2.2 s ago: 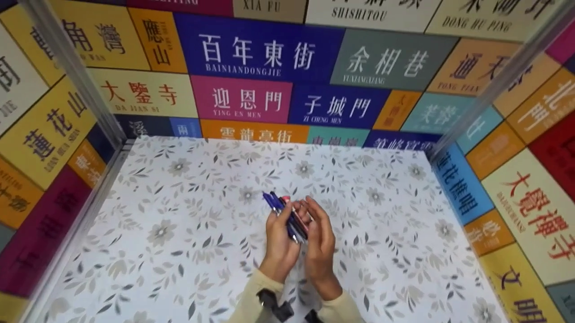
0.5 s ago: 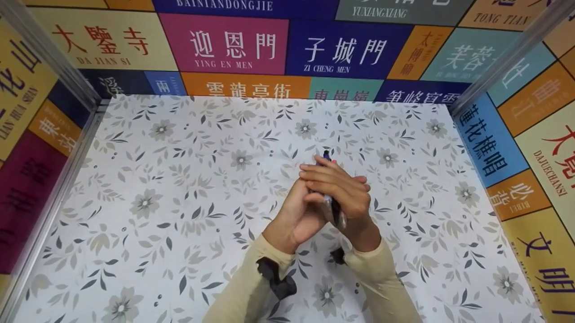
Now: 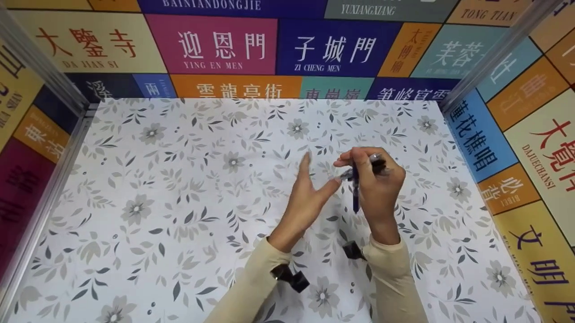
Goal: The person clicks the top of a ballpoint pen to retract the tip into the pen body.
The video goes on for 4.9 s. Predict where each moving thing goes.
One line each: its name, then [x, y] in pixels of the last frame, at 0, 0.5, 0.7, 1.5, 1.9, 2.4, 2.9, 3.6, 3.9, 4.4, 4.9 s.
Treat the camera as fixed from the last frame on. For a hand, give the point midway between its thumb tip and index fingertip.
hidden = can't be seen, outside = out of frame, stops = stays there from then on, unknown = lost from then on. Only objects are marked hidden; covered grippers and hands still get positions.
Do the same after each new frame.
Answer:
bunch of ballpoint pens: [363, 174] [335, 177] [325, 179] [314, 187] [310, 187] [307, 188] [316, 193] [315, 198] [318, 197] stops
left hand: [332, 162] [349, 186] [338, 190] [324, 195] [322, 193] [319, 194] [329, 199] [330, 200] [334, 201] [344, 214] [341, 211]
right hand: [354, 149] [326, 160] [314, 166] [302, 182] [304, 182] [304, 179] [302, 189] [301, 197] [302, 196] [307, 187] [303, 182]

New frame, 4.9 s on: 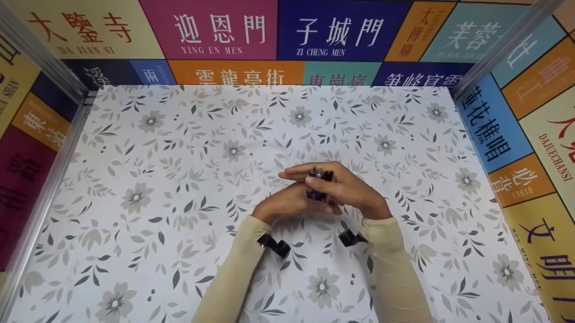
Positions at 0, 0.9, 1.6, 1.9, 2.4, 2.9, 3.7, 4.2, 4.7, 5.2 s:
bunch of ballpoint pens: [319, 184] [314, 182] [309, 179] [307, 180] [308, 181] [310, 183] [311, 182] [310, 181] [308, 179] [305, 178]
left hand: [343, 203] [321, 180] [319, 176] [318, 177] [315, 176] [317, 176] [320, 178] [321, 179] [322, 180] [317, 179]
right hand: [302, 173] [300, 188] [299, 182] [295, 180] [301, 186] [298, 187] [298, 182] [296, 178] [298, 175] [297, 180]

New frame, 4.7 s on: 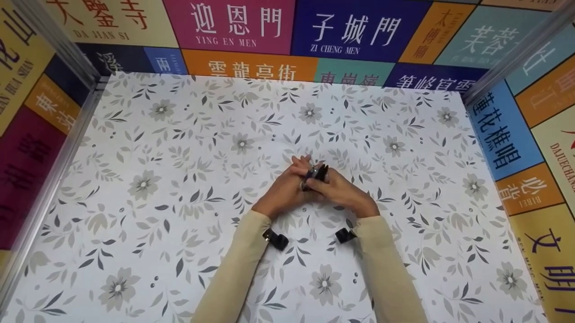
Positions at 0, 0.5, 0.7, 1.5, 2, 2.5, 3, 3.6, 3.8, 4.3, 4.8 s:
bunch of ballpoint pens: [315, 176] [312, 175] [312, 175] [311, 177] [313, 178] [318, 177] [312, 169] [308, 168] stops
left hand: [329, 177] [324, 177] [323, 175] [322, 177] [322, 177] [314, 178] [317, 173] stops
right hand: [306, 171] [305, 176] [306, 178] [304, 170] [304, 170] [305, 167] [312, 150] [319, 147] [318, 150] [313, 157] [312, 158]

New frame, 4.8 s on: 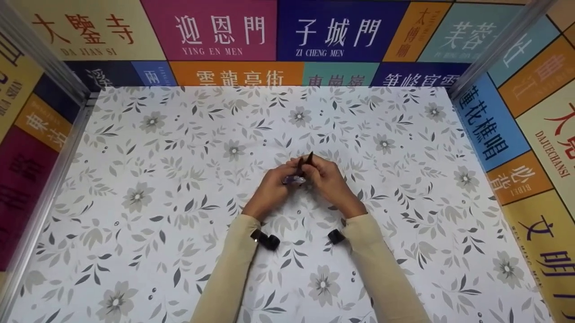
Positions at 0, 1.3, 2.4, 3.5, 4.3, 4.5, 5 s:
bunch of ballpoint pens: [299, 172] [300, 183] [298, 169] [313, 167] [330, 160] [315, 166] [322, 157]
left hand: [306, 174] [320, 176] [322, 167] [273, 144] [312, 162] [301, 161] [320, 160]
right hand: [303, 160] [304, 146] [321, 146] [310, 165] [335, 139] [318, 145] [324, 135]

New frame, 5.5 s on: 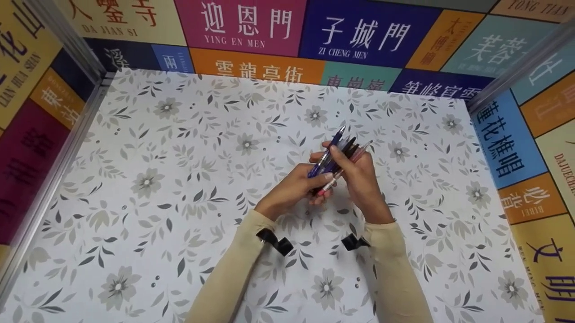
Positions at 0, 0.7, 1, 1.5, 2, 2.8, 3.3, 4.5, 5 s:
bunch of ballpoint pens: [335, 161] [317, 154] [300, 179] [330, 154] [312, 169] [288, 167] [286, 168] [277, 171] [282, 169]
left hand: [337, 176] [319, 169] [303, 178] [311, 138] [310, 155] [294, 144] [286, 163] [254, 155] [261, 138]
right hand: [334, 142] [353, 132] [313, 172] [317, 154] [306, 161] [316, 150] [317, 148] [306, 201] [325, 171]

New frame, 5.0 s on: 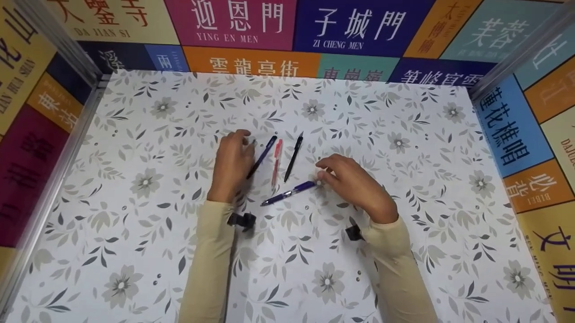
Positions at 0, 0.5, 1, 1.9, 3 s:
left hand: [257, 135] [264, 137] [266, 137] [275, 133] [282, 130]
right hand: [322, 166] [311, 169] [319, 162] [317, 162] [326, 161]

